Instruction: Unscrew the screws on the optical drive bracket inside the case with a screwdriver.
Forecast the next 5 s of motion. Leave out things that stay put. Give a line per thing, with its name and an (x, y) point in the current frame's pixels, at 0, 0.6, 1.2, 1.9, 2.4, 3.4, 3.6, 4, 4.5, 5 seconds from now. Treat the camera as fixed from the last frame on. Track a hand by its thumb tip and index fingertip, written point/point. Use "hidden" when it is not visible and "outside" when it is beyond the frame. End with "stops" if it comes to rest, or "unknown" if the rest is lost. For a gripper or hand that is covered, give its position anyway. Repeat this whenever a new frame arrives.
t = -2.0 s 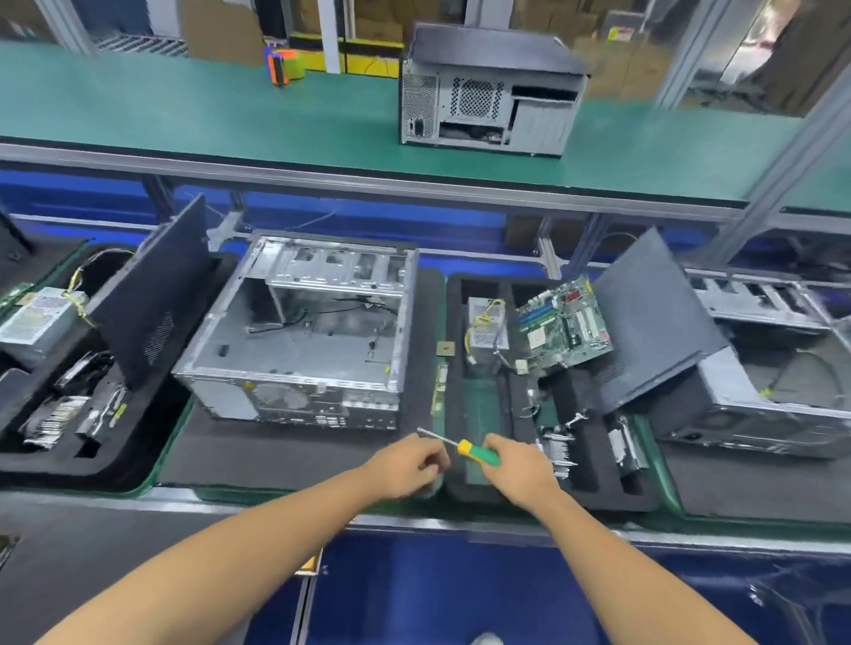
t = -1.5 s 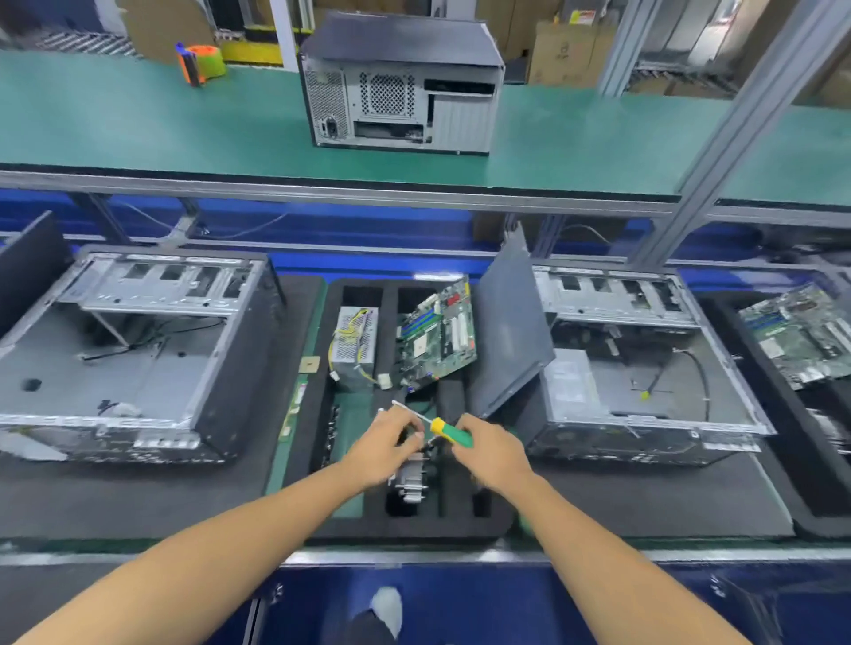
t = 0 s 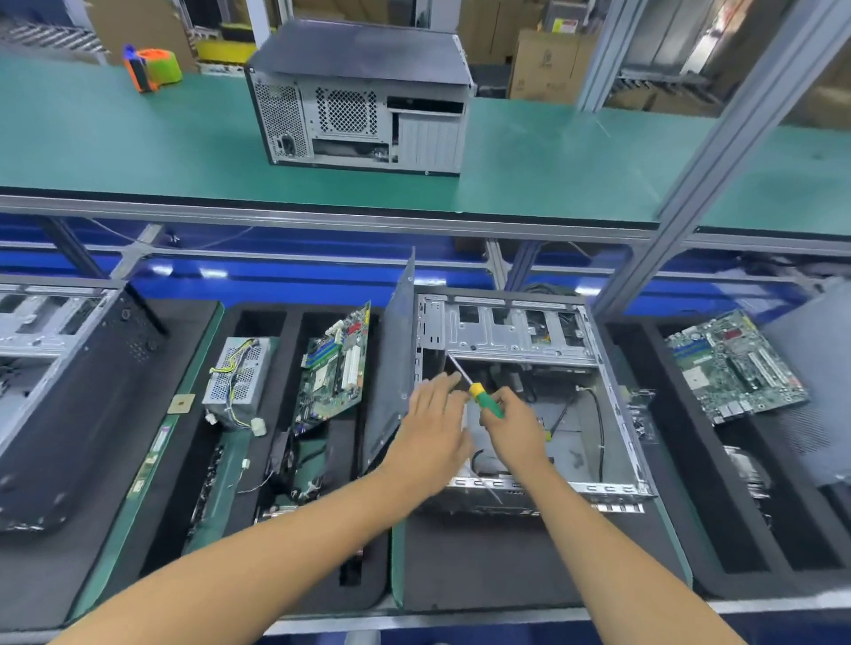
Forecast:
green and yellow screwdriver: (477, 391) (473, 392) (477, 390) (476, 390) (489, 380) (496, 373) (509, 371) (510, 363) (504, 431) (513, 393)
dark gray case side panel: (391, 362) (343, 347) (379, 336) (348, 341) (399, 350) stops
open metal computer case: (528, 403) (528, 403) (528, 403) (528, 403) (528, 403) (532, 394) (535, 391) stops
left hand: (459, 436)/(464, 403) (360, 373)/(355, 343) (423, 386)/(435, 361) (392, 341)/(384, 327) (502, 384)/(482, 371) (504, 371)/(495, 363) (516, 367)/(508, 356) (520, 363)/(519, 353) (492, 458)/(511, 433) (526, 412)/(513, 395)
right hand: (484, 413)/(492, 418) (482, 412)/(487, 417) (484, 406)/(488, 414) (481, 401)/(485, 412) (495, 401)/(498, 405) (611, 386)/(590, 338) (618, 381)/(596, 335) (595, 373)/(584, 344) (551, 417)/(539, 426) (544, 413)/(543, 422)

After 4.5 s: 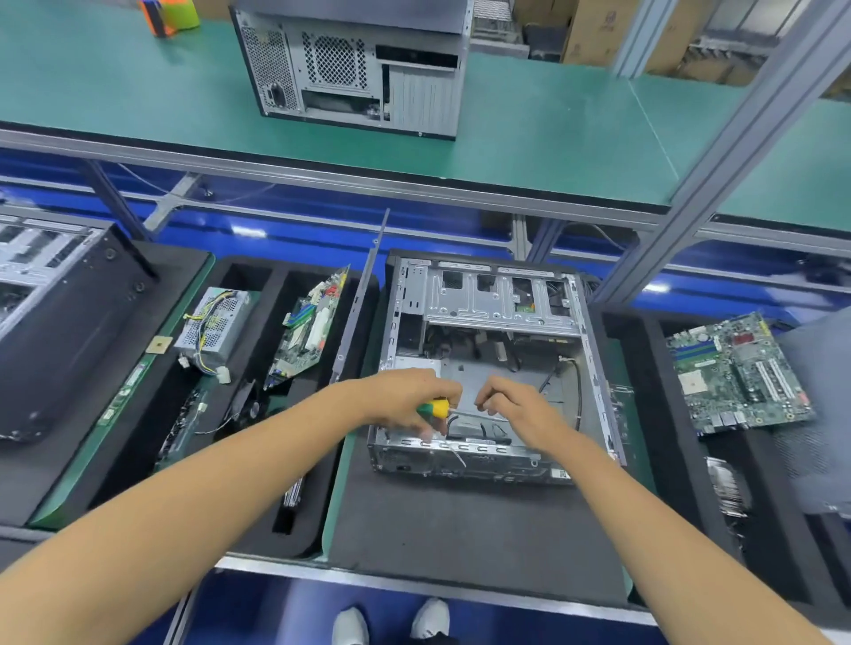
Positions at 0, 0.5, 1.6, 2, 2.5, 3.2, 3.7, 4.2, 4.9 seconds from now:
green and yellow screwdriver: (440, 408) (457, 372) (494, 393) stops
small clear bag of screws: (613, 419) (613, 419) (613, 419) (613, 419) (617, 421) (613, 432) (663, 465) (661, 517) (665, 539)
thin white cable tie: (457, 456) hidden (705, 452) hidden hidden hidden hidden hidden hidden
left hand: (425, 434)/(444, 411) (468, 393)/(456, 373) (504, 397)/(494, 395) (500, 404)/(498, 397) stops
right hand: (492, 400)/(480, 409) (480, 396)/(479, 404) (730, 458)/(712, 468) (641, 426)/(665, 389) (620, 435)/(628, 412) (606, 442)/(599, 410) (649, 476)/(658, 454) (648, 526)/(652, 500) (649, 558)/(629, 517)

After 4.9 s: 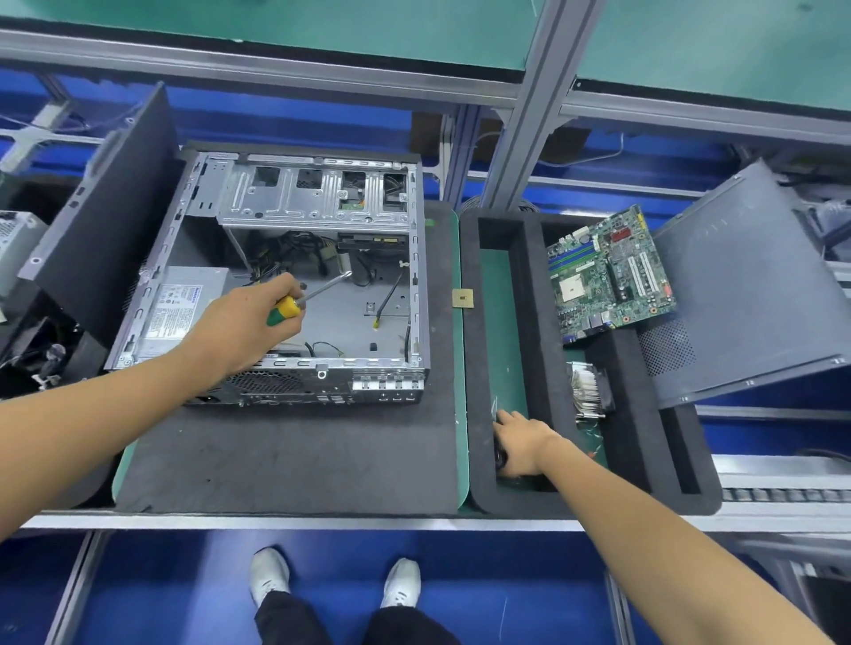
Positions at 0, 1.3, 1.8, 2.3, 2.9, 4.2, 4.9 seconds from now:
small clear bag of screws: (499, 446) (514, 460) stops
green RAM stick: hidden hidden hidden hidden (453, 220) (461, 269) (464, 349)

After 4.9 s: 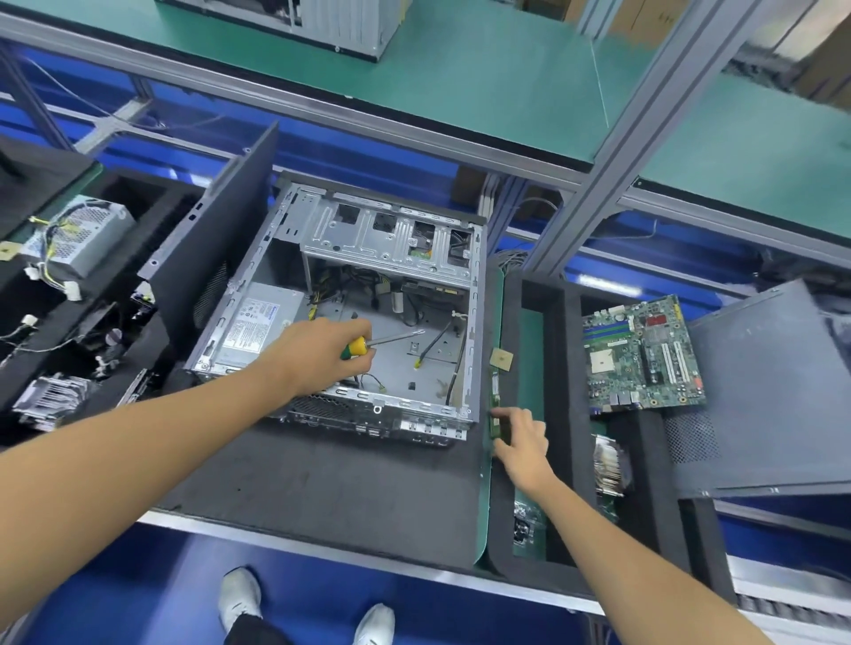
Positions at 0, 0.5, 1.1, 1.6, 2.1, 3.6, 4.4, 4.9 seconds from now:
green and yellow screwdriver: (358, 347) (357, 346) (358, 342) (331, 300) (295, 428) (331, 446) (330, 445) (338, 447)
left hand: (370, 350)/(353, 349) (371, 349)/(353, 349) (372, 344)/(356, 343) (352, 301)/(340, 304) (315, 422)/(314, 408) (340, 463)/(348, 411) stops
right hand: (501, 444)/(492, 415) (492, 443)/(496, 404) (500, 381)/(507, 360) (406, 351)/(401, 334) (370, 398)/(355, 393) stops

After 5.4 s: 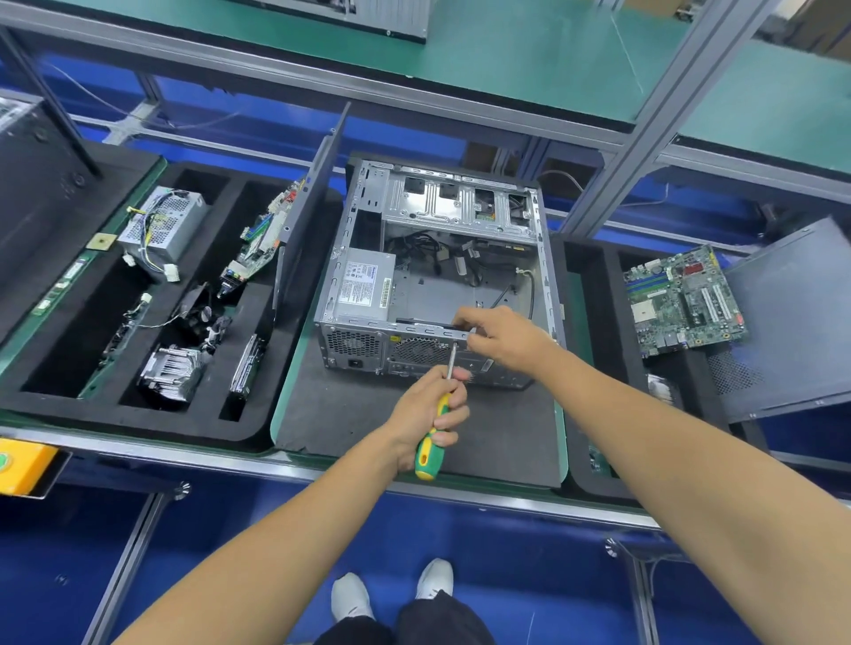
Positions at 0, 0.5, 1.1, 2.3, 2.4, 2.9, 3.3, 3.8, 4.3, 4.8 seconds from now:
left hand: (458, 386)/(466, 378) (471, 383)/(451, 385) (461, 376)/(456, 386) (444, 384)/(455, 391) (440, 383)/(457, 396) (468, 391)/(461, 408) (450, 385)/(465, 403) (440, 390)/(462, 415) (453, 393)/(457, 418) (461, 396)/(440, 423)

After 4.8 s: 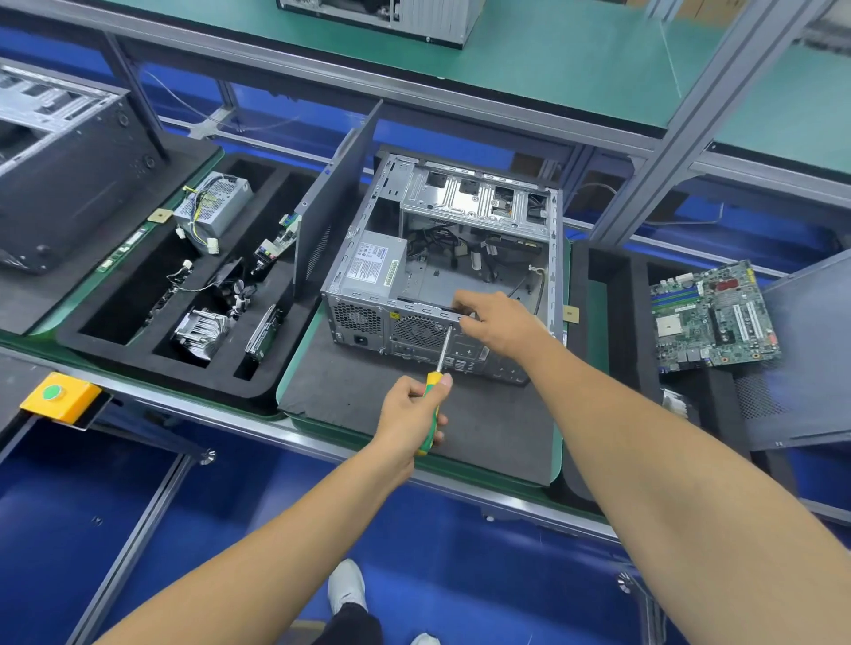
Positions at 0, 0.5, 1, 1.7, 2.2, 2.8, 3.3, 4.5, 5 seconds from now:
left hand: (448, 374)/(427, 398) (434, 365)/(444, 387) (432, 372)/(454, 398) (427, 370)/(456, 396) (441, 370)/(445, 395) (447, 376)/(446, 393) (446, 374)/(429, 384) (451, 356)/(442, 367) (451, 333)/(449, 334)

